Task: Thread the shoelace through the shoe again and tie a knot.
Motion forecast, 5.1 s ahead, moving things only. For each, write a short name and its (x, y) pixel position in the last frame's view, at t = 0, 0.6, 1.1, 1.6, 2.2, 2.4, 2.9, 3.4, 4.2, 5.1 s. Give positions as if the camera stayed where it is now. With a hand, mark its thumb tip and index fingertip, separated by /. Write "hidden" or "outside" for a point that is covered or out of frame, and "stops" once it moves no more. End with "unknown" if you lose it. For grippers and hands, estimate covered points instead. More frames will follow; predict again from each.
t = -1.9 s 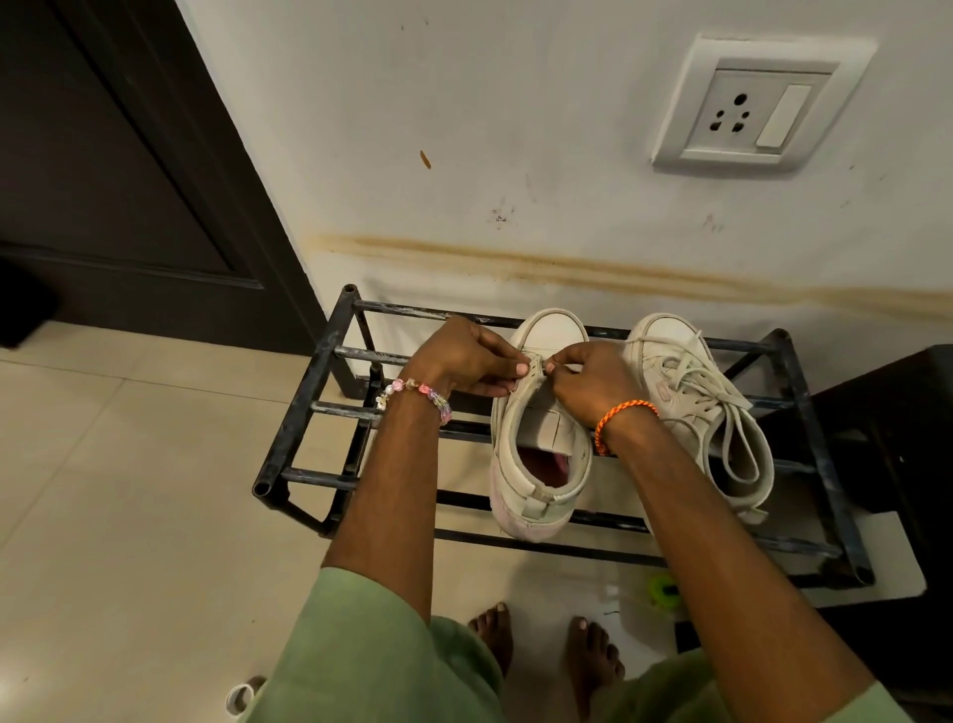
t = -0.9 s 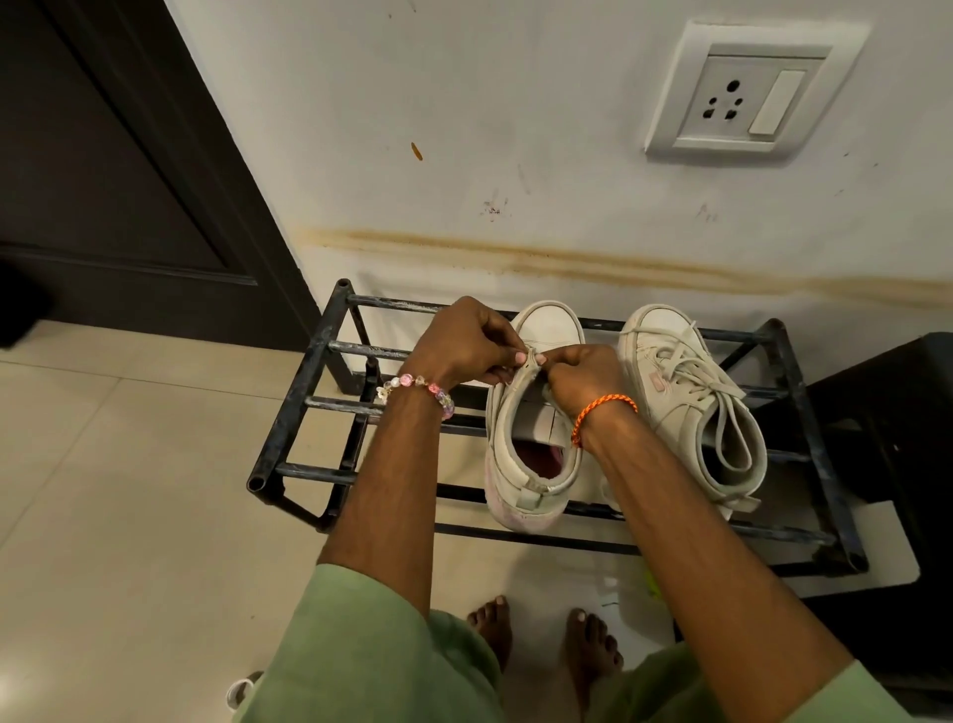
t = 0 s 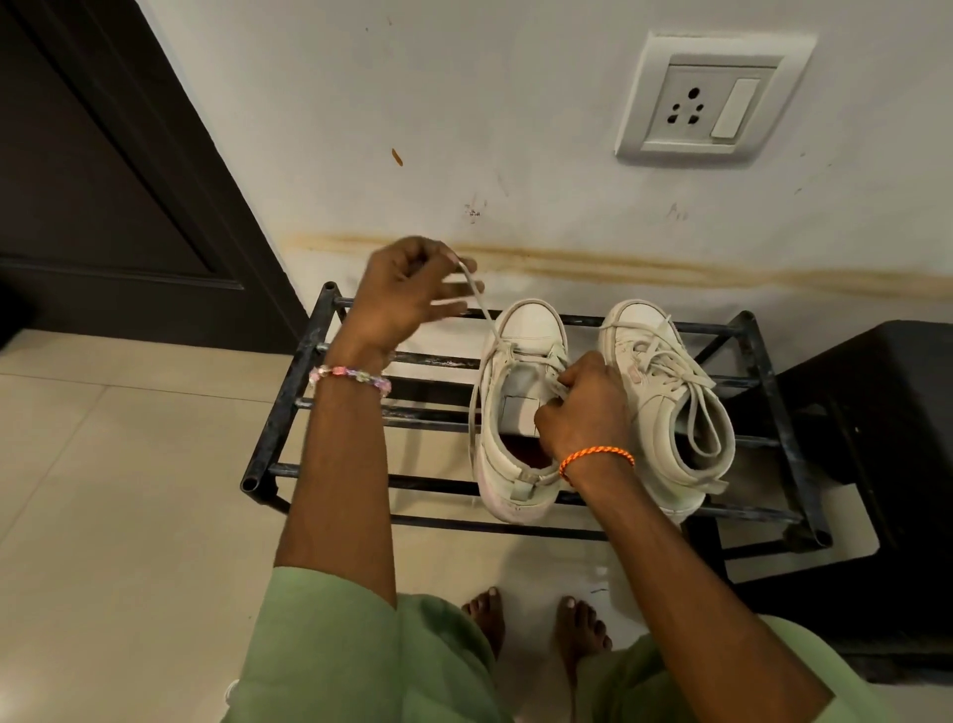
white shoelace: (493, 335) (511, 355) (500, 335) (512, 355) (497, 344) (510, 352) stops
left hand: (452, 255)/(459, 262) (515, 352)/(508, 359) (468, 247)/(479, 251) (506, 356)/(504, 355) (477, 267)/(477, 276) (509, 347)/(479, 329) (506, 337)/(499, 343) (485, 339)/(493, 342) (500, 347)/(492, 361) (482, 367)/(484, 376)
right hand: (558, 404)/(566, 376) (540, 387)/(565, 363) (542, 383)/(563, 365) (550, 341)/(561, 364) (532, 374)/(548, 379) (540, 381)/(551, 378) (550, 397)/(558, 383) (547, 397)/(556, 384) (545, 373)/(565, 379) (563, 391)/(575, 387)

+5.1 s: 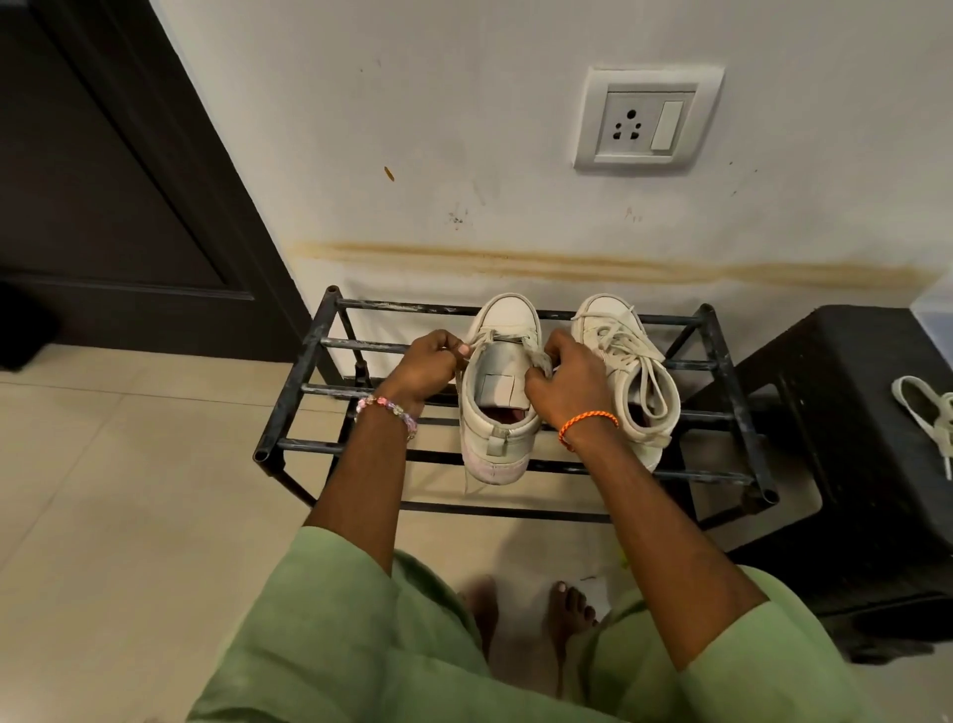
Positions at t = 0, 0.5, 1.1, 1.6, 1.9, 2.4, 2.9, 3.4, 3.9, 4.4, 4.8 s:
white shoelace: (485, 341) (484, 341) (478, 304) (468, 315) (502, 308) (508, 324) (494, 316) (526, 319) (519, 339) (526, 341) (526, 344)
left hand: (465, 351)/(466, 357) (472, 342)/(466, 353) (511, 249)/(533, 262) (394, 273)/(411, 265) (489, 270)/(434, 268) (529, 300)/(525, 310) (462, 263)/(462, 271) (544, 299)/(548, 300) (510, 328)/(506, 332) (517, 338)/(511, 345) (521, 343)/(517, 343)
right hand: (535, 368)/(544, 363) (527, 368)/(542, 366) (482, 310)/(475, 295) (576, 272)/(564, 272) (537, 307)/(531, 297) (529, 306)/(535, 302) (555, 314)/(566, 304) (551, 303)/(582, 281) (509, 369)/(520, 351) (534, 360)/(527, 331) (527, 365)/(526, 338)

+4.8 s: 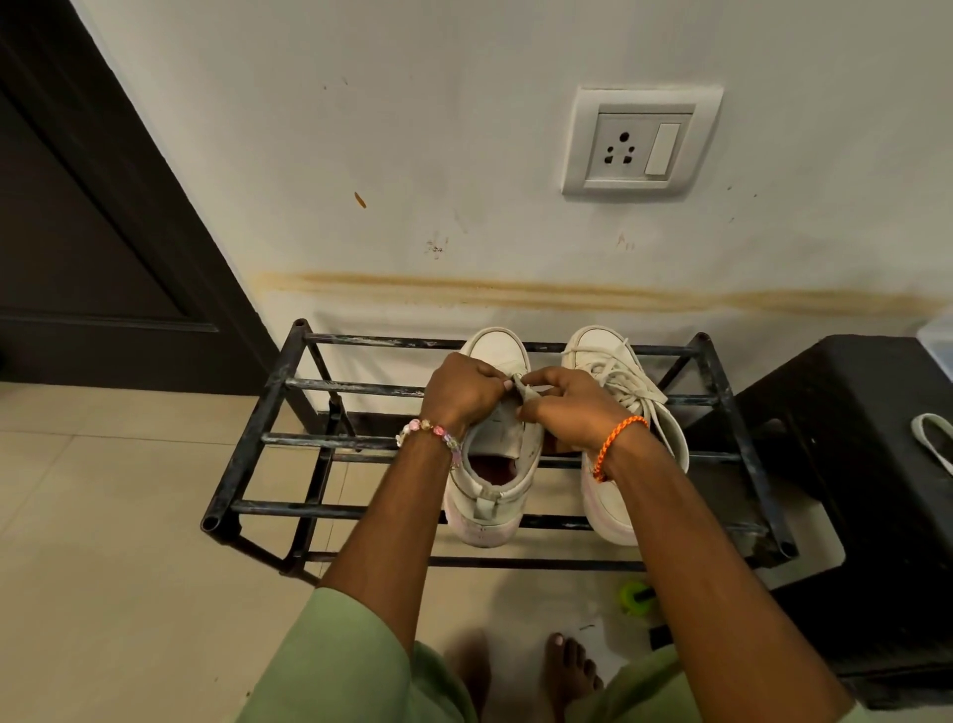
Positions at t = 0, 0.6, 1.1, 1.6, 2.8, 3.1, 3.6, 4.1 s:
white shoelace: (515, 383) (513, 384) (517, 382) (519, 384) (514, 379) (520, 378) (536, 367) (514, 377)
left hand: (510, 383)/(506, 382) (503, 385)/(504, 380) (505, 380)/(505, 375) (501, 386)/(506, 378) (507, 381)/(516, 379) (503, 383)/(519, 384) (487, 413)/(462, 384) (489, 399)/(481, 394)
right hand: (518, 410)/(515, 378) (519, 413)/(514, 378) (524, 412)/(514, 378) (505, 416)/(513, 383) (511, 380)/(510, 387) (529, 375)/(526, 379) (597, 301)/(595, 294) (525, 369)/(528, 379)

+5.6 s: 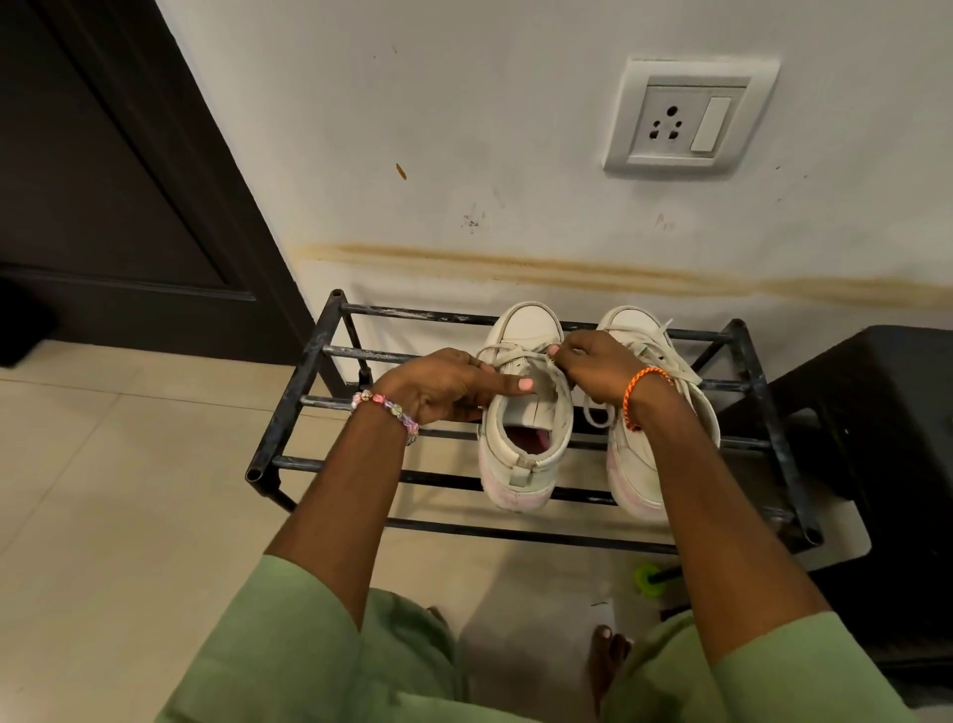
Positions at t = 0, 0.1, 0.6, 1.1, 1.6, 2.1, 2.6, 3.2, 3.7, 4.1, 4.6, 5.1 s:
white shoelace: (536, 353) (538, 353) (551, 355) (538, 351) (539, 353) (547, 356) (523, 346) (508, 356) (515, 354) (509, 351) (506, 314) (519, 354)
left hand: (531, 393)/(516, 387) (529, 397)/(513, 387) (538, 372)/(508, 368) (513, 347)/(502, 364) (501, 344)/(494, 368) (542, 363)/(521, 373) (503, 370)/(505, 364) (500, 366)/(508, 362) (501, 362)/(506, 362) (503, 347)/(506, 354) (472, 222)/(480, 227) (505, 358)/(509, 366)
right hand: (546, 342)/(556, 367) (554, 331)/(562, 354) (600, 349)/(609, 341) (561, 346)/(563, 354) (566, 339)/(579, 338) (587, 335)/(569, 342) (546, 333)/(531, 324) (515, 362)/(517, 351) (514, 366)/(530, 348) (523, 373)/(526, 339) (555, 399)/(570, 338) (556, 389)/(571, 368)

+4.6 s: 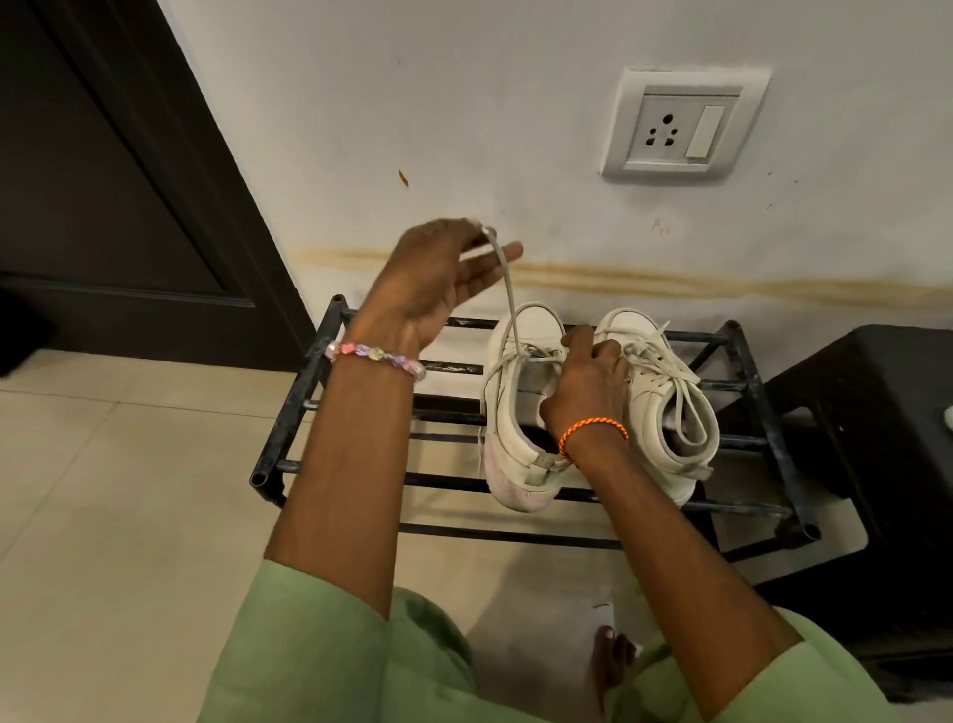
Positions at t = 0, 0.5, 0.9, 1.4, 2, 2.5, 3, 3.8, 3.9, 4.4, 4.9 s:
white shoelace: (511, 316) (522, 356) (513, 341) (531, 353) (509, 343) (523, 356) (518, 357) (507, 363) (507, 363) (494, 291) (494, 356)
left hand: (477, 226)/(486, 231) (508, 360)/(512, 367) (519, 302)/(522, 304) (526, 352)/(516, 361) (517, 301)/(520, 300) (521, 349)/(495, 376) (517, 345)/(516, 361) (496, 373)/(493, 369) (500, 361)/(491, 364) (525, 246)/(556, 231) (439, 304)/(438, 287)
right hand: (558, 399)/(572, 340) (559, 390)/(574, 369) (554, 390)/(561, 376) (547, 388)/(555, 379) (548, 386)/(555, 381) (545, 384)/(553, 379) (549, 385)/(557, 381) (544, 378)/(555, 378) (533, 378)/(554, 377) (487, 323)/(479, 306) (608, 291)/(588, 304)

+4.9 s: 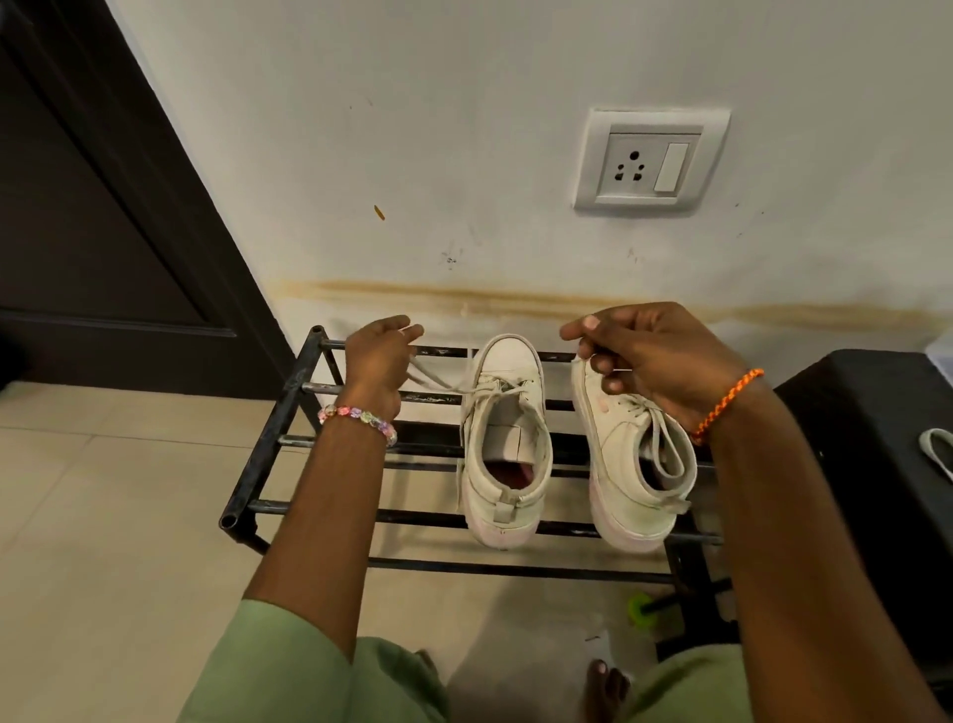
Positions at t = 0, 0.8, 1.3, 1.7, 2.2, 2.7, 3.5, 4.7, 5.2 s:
white shoelace: (471, 389) (484, 349) (476, 375) (484, 383) (530, 371) (524, 389) (535, 391) (529, 387) (539, 391)
left hand: (415, 336)/(415, 320) (476, 308)/(498, 284) (450, 269)/(462, 283) (398, 322)/(401, 326) (543, 349)/(544, 360) (515, 379)/(510, 382) (528, 391)/(527, 393) (517, 416)/(489, 375) (514, 420)/(477, 385)
right hand: (580, 325)/(562, 337) (510, 320)/(506, 325) (547, 295)/(535, 298) (569, 345)/(573, 354) (544, 343)/(552, 346) (516, 411)/(523, 399) (551, 417)/(541, 396) (574, 379)/(565, 366) (578, 312)/(570, 320)

